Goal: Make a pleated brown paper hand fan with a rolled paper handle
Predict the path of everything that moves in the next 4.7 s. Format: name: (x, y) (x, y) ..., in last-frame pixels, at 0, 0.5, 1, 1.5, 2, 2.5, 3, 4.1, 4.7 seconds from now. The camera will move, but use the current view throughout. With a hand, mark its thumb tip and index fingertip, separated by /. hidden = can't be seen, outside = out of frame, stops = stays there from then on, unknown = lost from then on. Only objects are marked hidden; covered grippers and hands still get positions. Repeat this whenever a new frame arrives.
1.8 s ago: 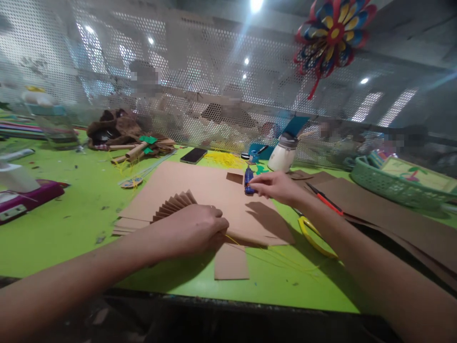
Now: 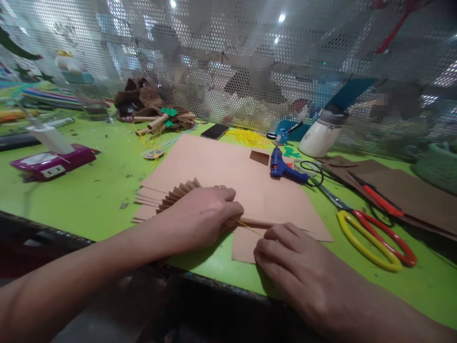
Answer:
small brown paper strip: (245, 246) (250, 222) (251, 210) (249, 211) (250, 213) (252, 221) (253, 226) stops
left hand: (236, 219)/(229, 224) (234, 219)/(230, 225) (234, 217)/(226, 226) (238, 225)/(229, 225) (241, 212)/(233, 215) (246, 222)/(235, 227) (245, 225)/(239, 228) (252, 225)/(235, 228) (254, 223)/(237, 224)
right hand: (266, 270)/(261, 275) (269, 229)/(267, 238) (262, 203)/(266, 211) (258, 204)/(257, 211) (259, 206)/(258, 213) (259, 218)/(252, 221) (260, 230)/(263, 235) (257, 230)/(256, 229) (256, 229)/(260, 229)

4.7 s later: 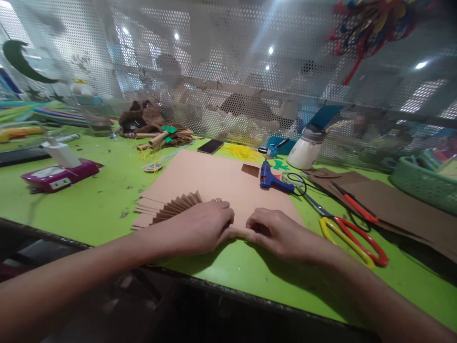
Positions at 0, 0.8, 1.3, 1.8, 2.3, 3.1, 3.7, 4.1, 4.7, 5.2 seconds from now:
pleated brown paper fan with handle: (184, 202) (183, 204) (182, 204) (183, 200) (183, 197) (185, 194) (208, 222) (200, 219) (175, 207) (180, 201)
small brown paper strip: (241, 232) (245, 234) (244, 231) (247, 228) (247, 227) (242, 226) (228, 225) (225, 225) (243, 224) (241, 221)
left hand: (244, 229)/(229, 232) (238, 230)/(231, 239) (237, 230)/(230, 236) (236, 226)/(228, 234) (239, 226)/(231, 232) (241, 231)/(231, 229) (202, 231)/(204, 227) (191, 217)/(193, 222) (231, 225)/(228, 230) (240, 221)/(230, 227)
right hand: (246, 236)/(250, 236) (255, 237)/(258, 241) (255, 232)/(251, 239) (261, 223)/(254, 227) (257, 230)/(252, 232) (253, 236)/(248, 235) (247, 228)/(247, 238) (246, 228)/(248, 240) (242, 226)/(250, 233) (253, 219)/(246, 218)

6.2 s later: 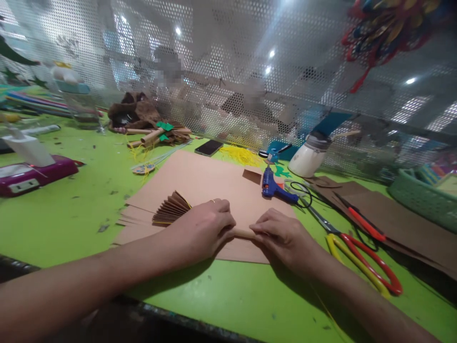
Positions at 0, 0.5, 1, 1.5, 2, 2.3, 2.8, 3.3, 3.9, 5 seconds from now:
pleated brown paper fan with handle: (176, 209) (174, 207) (175, 206) (175, 202) (179, 198) (180, 198) (182, 195) (195, 161) (226, 137) (214, 126)
small brown paper strip: (242, 232) (242, 228) (242, 226) (241, 224) (242, 221) (241, 218) (240, 217) (253, 204) (252, 169) (236, 165)
left hand: (237, 231)/(229, 237) (237, 228)/(228, 231) (236, 225)/(226, 226) (238, 223)/(224, 227) (234, 218)/(226, 221) (232, 217)/(226, 220) (234, 214)/(225, 218) (239, 196)/(237, 198) (257, 190)/(256, 209) (254, 177)/(260, 182)
right hand: (255, 236)/(246, 235) (257, 228)/(249, 224) (257, 230)/(250, 230) (257, 227)/(250, 224) (253, 225)/(247, 226) (255, 220)/(250, 211) (252, 221)/(254, 230) (262, 215)/(266, 223) (269, 189)/(265, 190) (264, 215)/(269, 185)

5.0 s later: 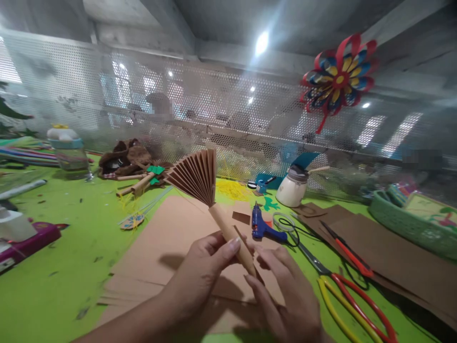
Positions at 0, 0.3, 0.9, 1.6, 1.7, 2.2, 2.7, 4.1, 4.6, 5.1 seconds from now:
blue hot glue gun: (261, 227) (261, 227) (261, 227) (261, 227) (261, 227) (261, 227) (261, 227) (260, 223) (294, 226) (298, 238)
pleated brown paper fan with handle: (205, 191) (209, 193) (217, 194) (215, 194) (214, 195) (216, 194) (219, 192) (215, 185) (229, 189) (236, 192)
small brown paper strip: (226, 227) (229, 228) (230, 228) (229, 227) (228, 228) (230, 227) (231, 226) (222, 218) (230, 225) (236, 233)
left hand: (243, 242)/(250, 243) (244, 242)/(250, 248) (243, 241)/(243, 246) (242, 241)/(241, 243) (242, 240)/(243, 242) (243, 246)/(247, 239) (241, 242)/(245, 237) (229, 224)/(229, 225) (235, 230)/(234, 233) (241, 239)/(244, 239)
right hand: (256, 278)/(257, 250) (255, 274)/(248, 258) (252, 277)/(243, 272) (247, 278)/(238, 260) (248, 276)/(237, 259) (253, 272)/(240, 257) (248, 271)/(238, 253) (268, 234)/(260, 226) (298, 234)/(284, 238) (301, 251)/(287, 249)

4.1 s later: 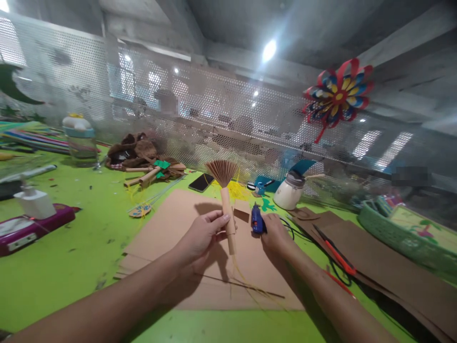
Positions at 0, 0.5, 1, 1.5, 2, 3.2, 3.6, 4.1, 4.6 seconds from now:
blue hot glue gun: (258, 221) (291, 222) (294, 233) (295, 235) (293, 236) (292, 243) (291, 237) stops
pleated brown paper fan with handle: (224, 181) (236, 186) (241, 189) (238, 186) (240, 187) (245, 188) stops
small brown paper strip: (228, 212) (234, 218) (239, 225) stops
left hand: (234, 216)/(233, 218) (239, 222)/(238, 225) (245, 230)/(247, 231) (248, 230)/(253, 235) (247, 232)/(251, 232) (245, 231)/(246, 231) (245, 233)/(246, 233) (245, 236)/(245, 236) (245, 232)/(246, 229)
right hand: (265, 232)/(258, 224) (294, 229)/(281, 233) (296, 243)/(283, 243) (300, 247)/(288, 249) (298, 249)/(288, 252) (297, 256)/(288, 248) (294, 248)/(289, 256) (298, 250)/(291, 256) (298, 249)/(291, 250)

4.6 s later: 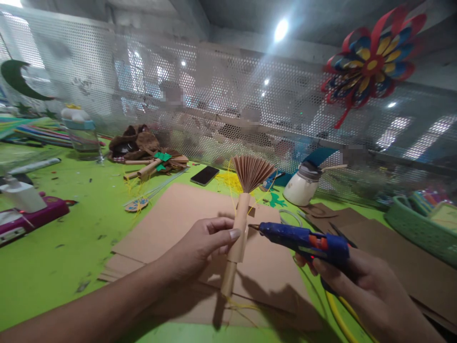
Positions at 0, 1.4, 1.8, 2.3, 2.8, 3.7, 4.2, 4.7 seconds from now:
blue hot glue gun: (306, 243) (300, 242) (300, 242) (306, 249) (304, 260) (305, 264) (306, 247) (307, 253)
right hand: (312, 260)/(302, 258) (305, 261)/(295, 253) (304, 259)/(295, 262) (312, 266)/(300, 265) (314, 286)/(296, 264) (314, 287)/(299, 273) (311, 265)/(306, 268) (313, 274)/(299, 263)

